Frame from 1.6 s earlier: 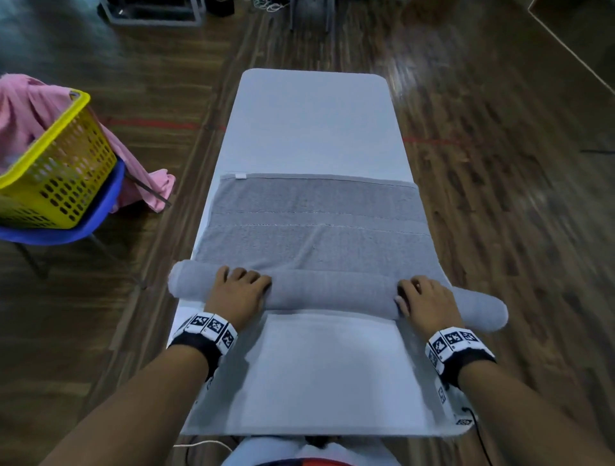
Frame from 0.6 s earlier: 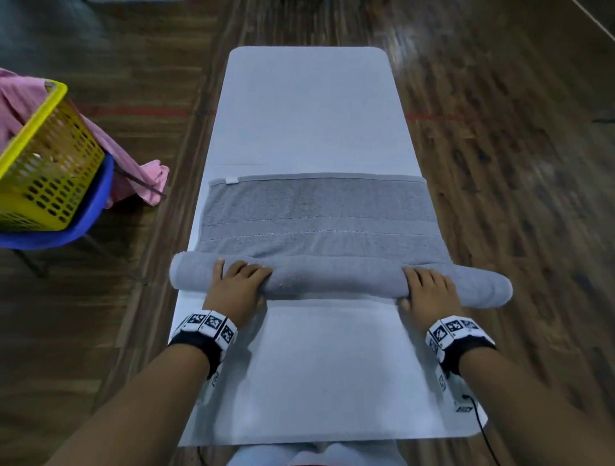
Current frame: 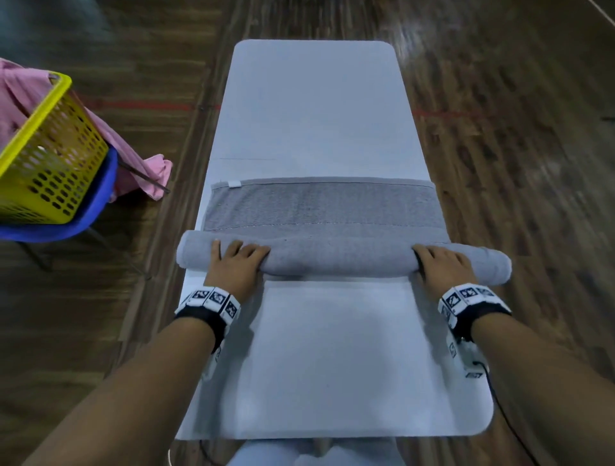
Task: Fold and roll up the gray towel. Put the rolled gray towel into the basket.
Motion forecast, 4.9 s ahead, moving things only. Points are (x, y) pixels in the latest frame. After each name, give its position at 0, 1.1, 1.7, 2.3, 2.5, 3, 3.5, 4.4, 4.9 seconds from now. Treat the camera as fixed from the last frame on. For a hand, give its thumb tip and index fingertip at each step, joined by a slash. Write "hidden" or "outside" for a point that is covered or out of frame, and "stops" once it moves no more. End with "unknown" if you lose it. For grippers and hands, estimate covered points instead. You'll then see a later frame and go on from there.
gray towel: (336, 248) (340, 246) (336, 212) (336, 210) (337, 218) (323, 13) hidden hidden hidden
left hand: (258, 270)/(265, 250) (265, 275)/(262, 245) (257, 220)/(253, 210) (240, 211)/(237, 225) (233, 199)/(235, 208) outside unknown
right hand: (418, 268)/(415, 248) (402, 278)/(408, 249) (400, 223)/(409, 219) (428, 210)/(423, 235) (426, 207)/(419, 228) outside unknown

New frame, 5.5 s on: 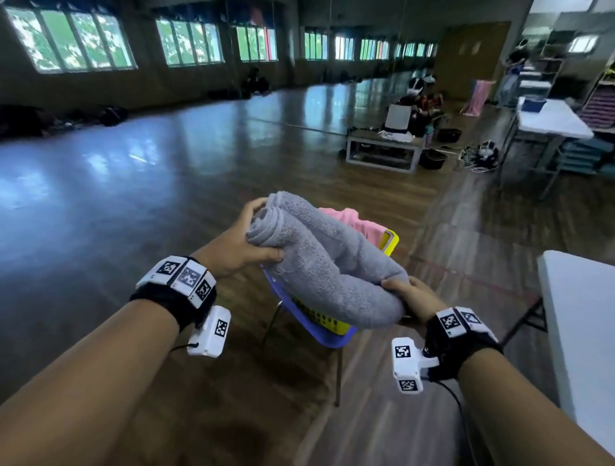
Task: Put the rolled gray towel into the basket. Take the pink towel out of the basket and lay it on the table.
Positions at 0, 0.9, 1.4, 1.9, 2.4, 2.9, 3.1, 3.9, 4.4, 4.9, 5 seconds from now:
gray towel: (327, 264) (331, 274) (329, 301) (325, 309) (324, 312) (325, 308) (336, 268) stops
pink towel: (351, 223) (351, 223) (351, 223) (351, 223) (331, 225) (333, 214) (330, 196) (378, 174) (452, 181) (502, 182) (491, 178)
left hand: (279, 256)/(269, 204) (305, 241)/(307, 209) (298, 255)/(309, 238) (308, 261)/(313, 259) (302, 235)/(299, 228) (316, 196)/(320, 197) (326, 153)/(331, 152) (377, 135)/(381, 125) (443, 137)/(453, 137) (498, 88)/(496, 98) (506, 78)/(500, 87)
right hand: (381, 283)/(382, 284) (354, 250)/(360, 243) (341, 261)/(351, 260) (342, 268)/(352, 271) (340, 266)/(346, 268) (338, 258)/(343, 260) (326, 203)/(340, 201) (400, 86)/(408, 88) (488, 84)/(494, 85) (598, 94)/(594, 106) outside

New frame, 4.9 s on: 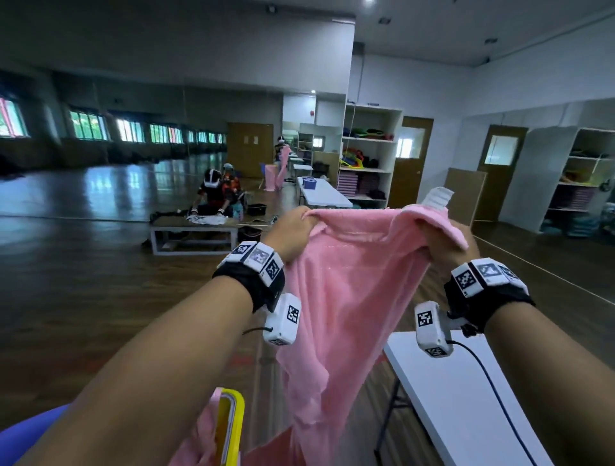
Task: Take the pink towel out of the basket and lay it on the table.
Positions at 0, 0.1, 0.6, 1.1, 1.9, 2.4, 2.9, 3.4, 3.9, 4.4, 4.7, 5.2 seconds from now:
pink towel: (346, 307) (339, 314) (322, 319) (306, 334) (277, 329) (320, 342) (327, 347) (353, 376) (363, 379) (362, 424) (336, 398) (318, 326)
left hand: (317, 214)/(318, 224) (326, 205)/(320, 214) (261, 232)/(269, 215) (305, 207)/(310, 225) (319, 205)/(312, 210) (250, 254)/(250, 260) (238, 226)/(241, 235) (375, 268)/(355, 284) (323, 242)/(316, 257) (290, 350)/(285, 349) (265, 305)/(258, 313) (280, 239)/(276, 248)
right hand: (418, 222)/(414, 231) (509, 226)/(516, 230) (407, 204)/(412, 216) (348, 212)/(350, 221) (305, 254)/(301, 269) (371, 219)/(371, 238) (395, 233)/(394, 249) (392, 236)/(400, 257) (462, 319)/(464, 328) (490, 320)/(482, 325) (431, 300)/(424, 306) (395, 241)/(395, 241)

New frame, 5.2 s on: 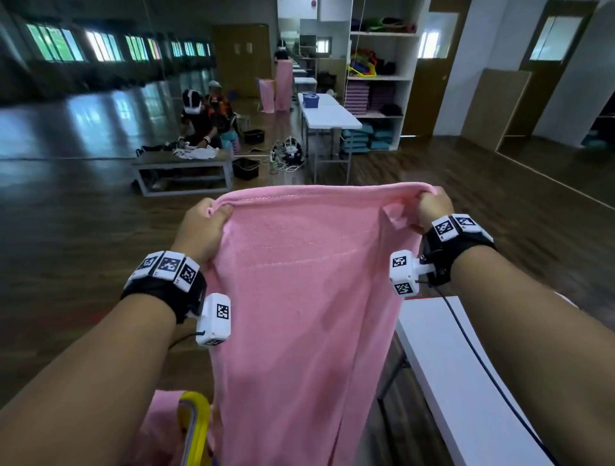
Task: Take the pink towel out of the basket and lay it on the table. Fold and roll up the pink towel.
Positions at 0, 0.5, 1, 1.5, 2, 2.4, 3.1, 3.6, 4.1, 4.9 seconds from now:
pink towel: (303, 317) (373, 209) (453, 196) outside outside outside outside (574, 440) (589, 444) outside
left hand: (227, 205)/(219, 221) (339, 124)/(334, 136) (468, 134)/(464, 146) (595, 321)/(585, 332) outside outside (580, 380)/(581, 372) (578, 339)/(574, 316) (596, 335)/(587, 313) outside
right hand: (419, 195)/(420, 192) (454, 131)/(445, 136) (568, 119)/(577, 124) outside outside unknown

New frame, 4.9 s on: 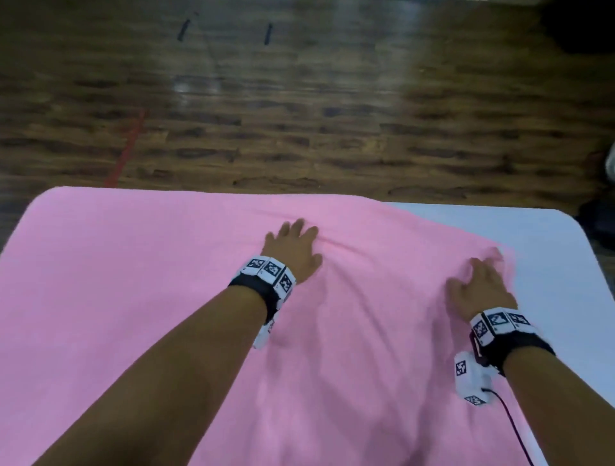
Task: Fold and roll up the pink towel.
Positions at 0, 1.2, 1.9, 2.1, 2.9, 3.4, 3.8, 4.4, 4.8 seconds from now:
pink towel: (240, 331) (245, 326) (233, 310) (240, 307) (272, 310) (286, 287) (273, 288) (287, 295) (247, 319)
left hand: (320, 254)/(315, 225) (400, 247)/(395, 213) outside/(329, 464) outside outside outside outside outside outside/(273, 439)
right hand: (456, 281)/(474, 262) (458, 254)/(466, 226) outside/(416, 447) outside outside outside outside outside outside

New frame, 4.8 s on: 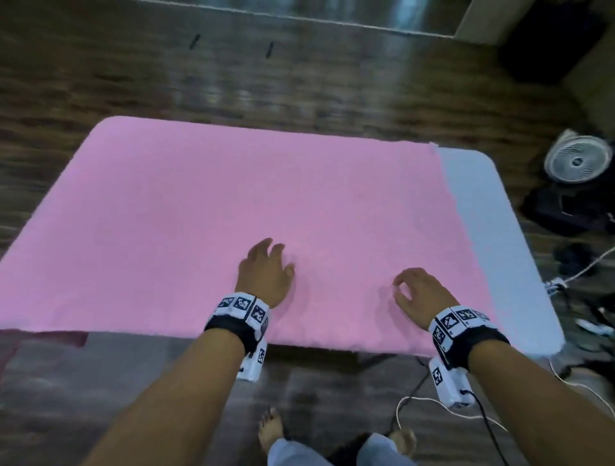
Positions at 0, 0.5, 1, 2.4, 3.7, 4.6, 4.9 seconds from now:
pink towel: (250, 235) (250, 235) (250, 235) (251, 238) (248, 227) (228, 252) (229, 253)
left hand: (289, 263)/(280, 242) (486, 302)/(464, 275) (501, 294)/(464, 273) (481, 269)/(469, 267) (500, 297)/(475, 283) (468, 268)/(457, 276) (469, 267)/(459, 275)
right hand: (396, 292)/(395, 287) (520, 303)/(503, 287) (504, 274)/(486, 265) (471, 237)/(461, 239) (453, 240)/(453, 234) (426, 141)/(419, 150) (423, 139)/(417, 146)

